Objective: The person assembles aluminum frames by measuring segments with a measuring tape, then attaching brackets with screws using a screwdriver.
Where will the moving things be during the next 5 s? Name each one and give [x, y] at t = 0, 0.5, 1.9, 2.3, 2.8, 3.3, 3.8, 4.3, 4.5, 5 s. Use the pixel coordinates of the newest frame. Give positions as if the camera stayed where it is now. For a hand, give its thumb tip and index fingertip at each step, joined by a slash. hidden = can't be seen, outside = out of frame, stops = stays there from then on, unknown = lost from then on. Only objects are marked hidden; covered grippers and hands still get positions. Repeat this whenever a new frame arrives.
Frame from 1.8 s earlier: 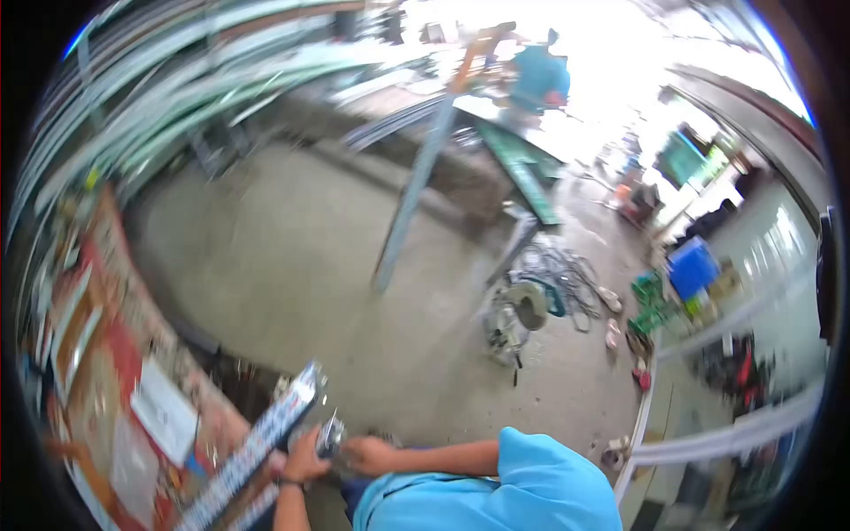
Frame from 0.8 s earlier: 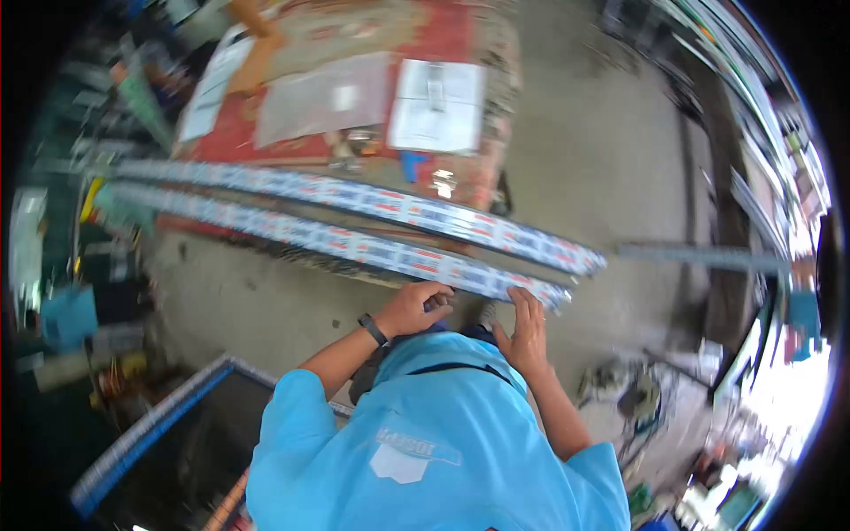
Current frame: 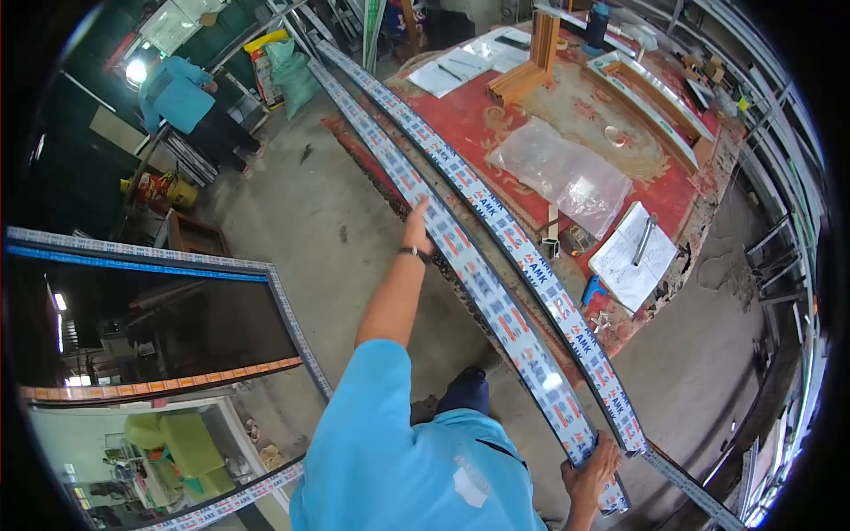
aluminum profile with printed film: [445, 236] [420, 281] [463, 442] [460, 269] [439, 219] [499, 290] [526, 318] [549, 316] [540, 281] [540, 281]
left hand: [428, 201]/[434, 201] [445, 335]/[447, 325] [433, 443]/[456, 434] [422, 245]/[441, 239] [438, 233]/[451, 225] [458, 231]/[475, 234] [537, 320]/[555, 306] [598, 246]/[601, 239] [596, 217]/[594, 204] [559, 244]/[562, 236]
right hand: [571, 467]/[602, 436] [526, 508]/[552, 502] outside/[670, 518] [626, 467]/[623, 457] [562, 356]/[559, 351] [604, 406]/[597, 421] [620, 436]/[613, 436] [607, 456]/[600, 455] [604, 467]/[606, 469] [609, 363]/[617, 359]

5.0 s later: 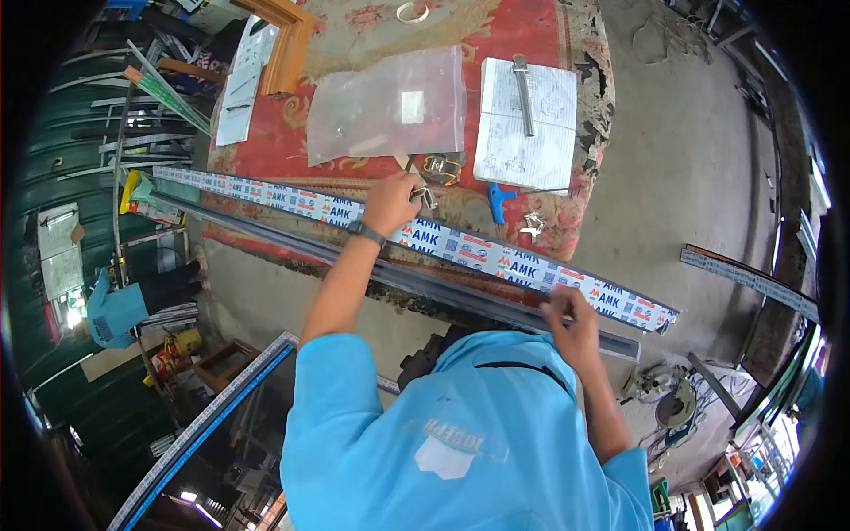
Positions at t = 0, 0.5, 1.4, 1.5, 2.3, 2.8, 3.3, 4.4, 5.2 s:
metal corner bracket: [425, 196] [555, 235] [568, 206] [569, 204] [548, 213] [538, 227] [540, 230] [527, 223] [563, 223]
blue T-handle screwdriver: [499, 200] [510, 195] hidden hidden [447, 296] [468, 236] [407, 220] [413, 186] [395, 185]
left hand: [419, 201]/[416, 190] [507, 207]/[507, 191] [495, 268]/[506, 252] [495, 267]/[505, 252] [501, 260]/[490, 259] [478, 242]/[469, 234] [473, 230]/[471, 224] [485, 215]/[490, 206] [488, 209]/[483, 205]
right hand: [544, 308]/[554, 295] [554, 245]/[560, 229] [574, 209]/[580, 194] [572, 208]/[580, 193] [546, 232]/[555, 220] [526, 244]/[549, 214] [524, 244]/[549, 220] [513, 232]/[534, 214] [551, 231]/[570, 214]

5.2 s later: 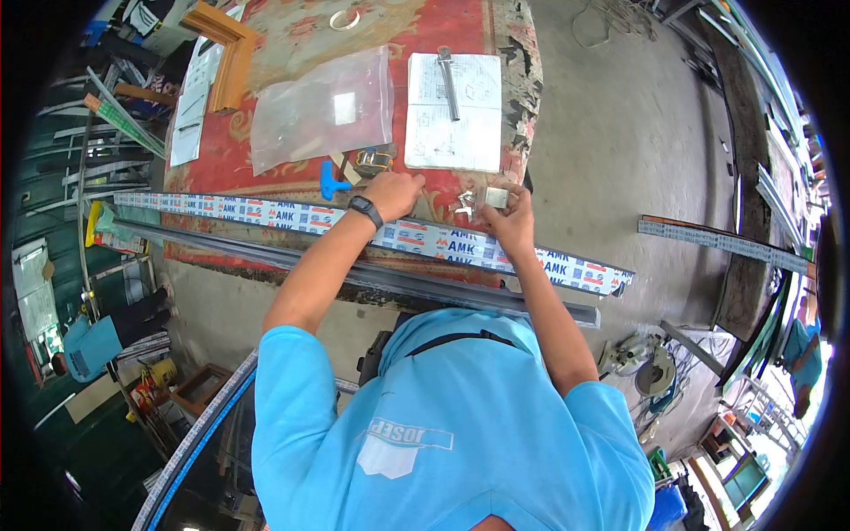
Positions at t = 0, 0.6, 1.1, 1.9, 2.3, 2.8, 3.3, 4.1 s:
aluminum profile with printed film: [361, 275] [361, 275] [550, 332] [422, 376] [397, 343] [403, 355] [439, 348] [516, 312]
metal corner bracket: [495, 198] [533, 249] [612, 325] [597, 309] [592, 306] [610, 305] [611, 292] [619, 318]
blue T-handle screwdriver: [332, 183] [345, 167] stops
left hand: [420, 194]/[415, 191] [521, 265]/[532, 241] [555, 331]/[574, 306] [554, 333]/[557, 325] [496, 325]/[516, 297] [512, 316]/[538, 295] [519, 307]/[539, 288] [524, 317]/[538, 292]
right hand: [482, 205]/[501, 188] [534, 261]/[539, 239] [613, 339]/[619, 326] [600, 314]/[610, 303] [589, 311]/[601, 295] [605, 313]/[620, 298] [600, 301]/[617, 287] [622, 327]/[619, 308]

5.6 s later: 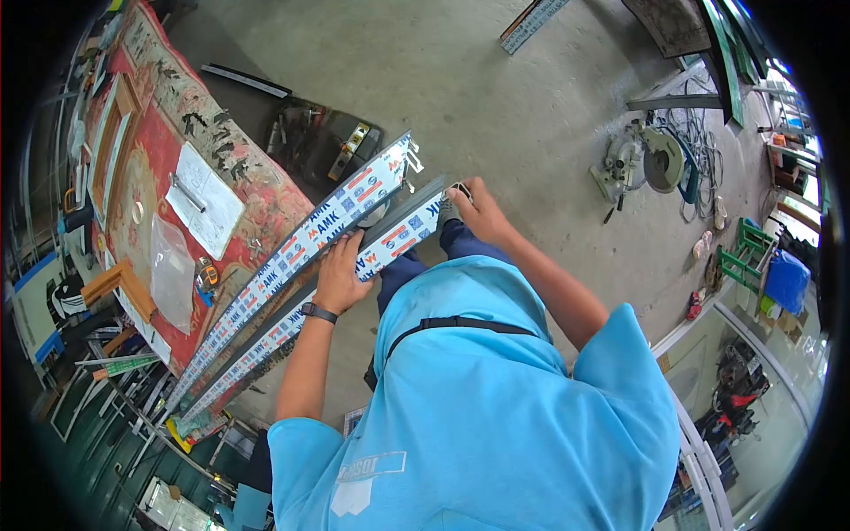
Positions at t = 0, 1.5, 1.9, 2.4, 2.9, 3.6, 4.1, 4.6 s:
small screw: hidden hidden hidden hidden hidden hidden [252, 256] [260, 271]
left hand: [370, 274]/[360, 231] [372, 276]/[360, 233] [370, 277]/[359, 234] [370, 277]/[361, 232] [362, 288]/[339, 247] [310, 318]/[284, 301] [249, 258]/[246, 255] [219, 293]/[219, 288]
right hand: [450, 192]/[460, 190] [457, 194]/[452, 191] [456, 191]/[451, 190] [440, 199]/[443, 189] [425, 225]/[425, 198] [459, 230]/[449, 172] [281, 267]/[277, 255] [261, 273]/[258, 269]

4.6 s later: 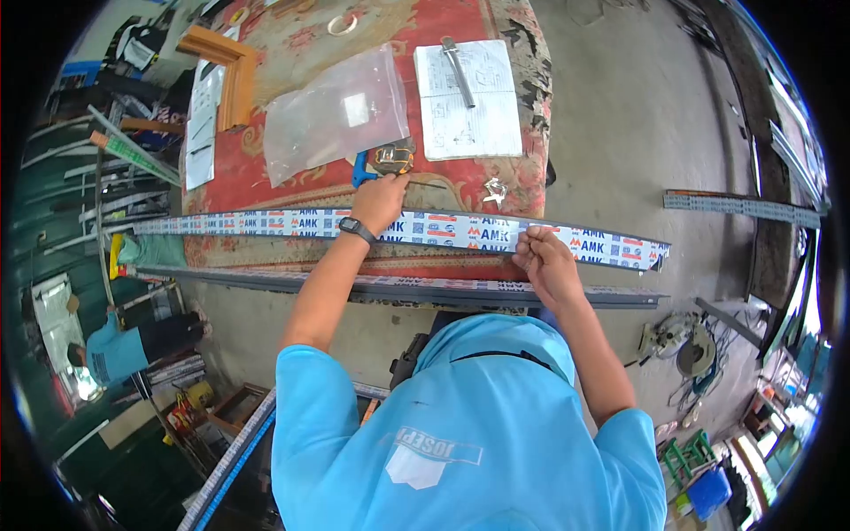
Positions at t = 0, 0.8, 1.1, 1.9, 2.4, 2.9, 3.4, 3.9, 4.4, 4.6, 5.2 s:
aluminum profile with printed film: [385, 288] [385, 288] [385, 288] [385, 288] [385, 288] [385, 288] [385, 288] [385, 288] [507, 317] [610, 340] [609, 345]
blue T-handle screwdriver: [363, 171] [591, 276] [623, 316] [626, 341] [627, 342] [593, 375] [607, 358] [628, 325] [676, 334] [694, 337] [679, 326]
small screw: [529, 232] [621, 277] [650, 309] [661, 320] [664, 315] [660, 318] [651, 312] [643, 303] hidden hidden hidden
left hand: [405, 190]/[406, 185] [590, 304]/[598, 295] [626, 334]/[631, 327] [639, 355]/[637, 349] [644, 354]/[641, 347] [646, 352]/[641, 348] [634, 371]/[643, 354] [657, 342]/[666, 330] [694, 341]/[704, 339] [728, 340]/[746, 323] [698, 347]/[705, 333]
right hand: [534, 236]/[525, 228] [638, 288]/[629, 272] [661, 313]/[653, 303] [666, 320]/[659, 317] [671, 317]/[662, 312] [666, 319]/[657, 314] [655, 313]/[646, 305] [646, 307]/[642, 300] [661, 326]/[662, 315] stops

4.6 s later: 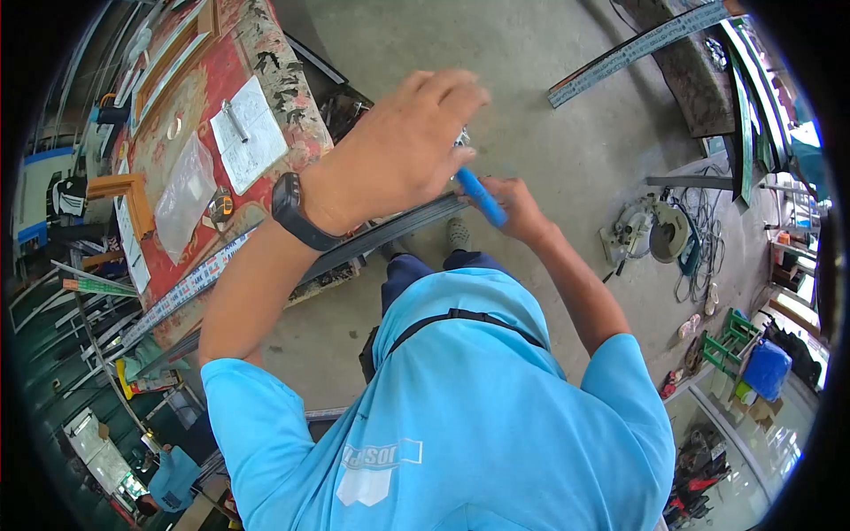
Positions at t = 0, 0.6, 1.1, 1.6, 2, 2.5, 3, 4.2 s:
aluminum profile with printed film: [332, 256] [352, 255] [338, 255] [233, 319] [289, 283] [254, 304] [263, 295] [303, 258]
blue T-handle screwdriver: [479, 195] [475, 195] [459, 203] [481, 205] [366, 96] [236, 185] stops
left hand: [472, 158]/[485, 114] [457, 201]/[461, 178] [469, 204]/[472, 169] [470, 208]/[484, 190] [318, 142]/[308, 130] [219, 220]/[208, 217] [232, 233]/[229, 226] [329, 210]/[328, 205]
right hand: [473, 207]/[466, 193] [465, 211]/[457, 199] [469, 209]/[465, 196] [481, 216]/[481, 170] [473, 216]/[464, 182] [365, 245]/[363, 227] [356, 221]/[371, 221] [348, 225]/[346, 214]

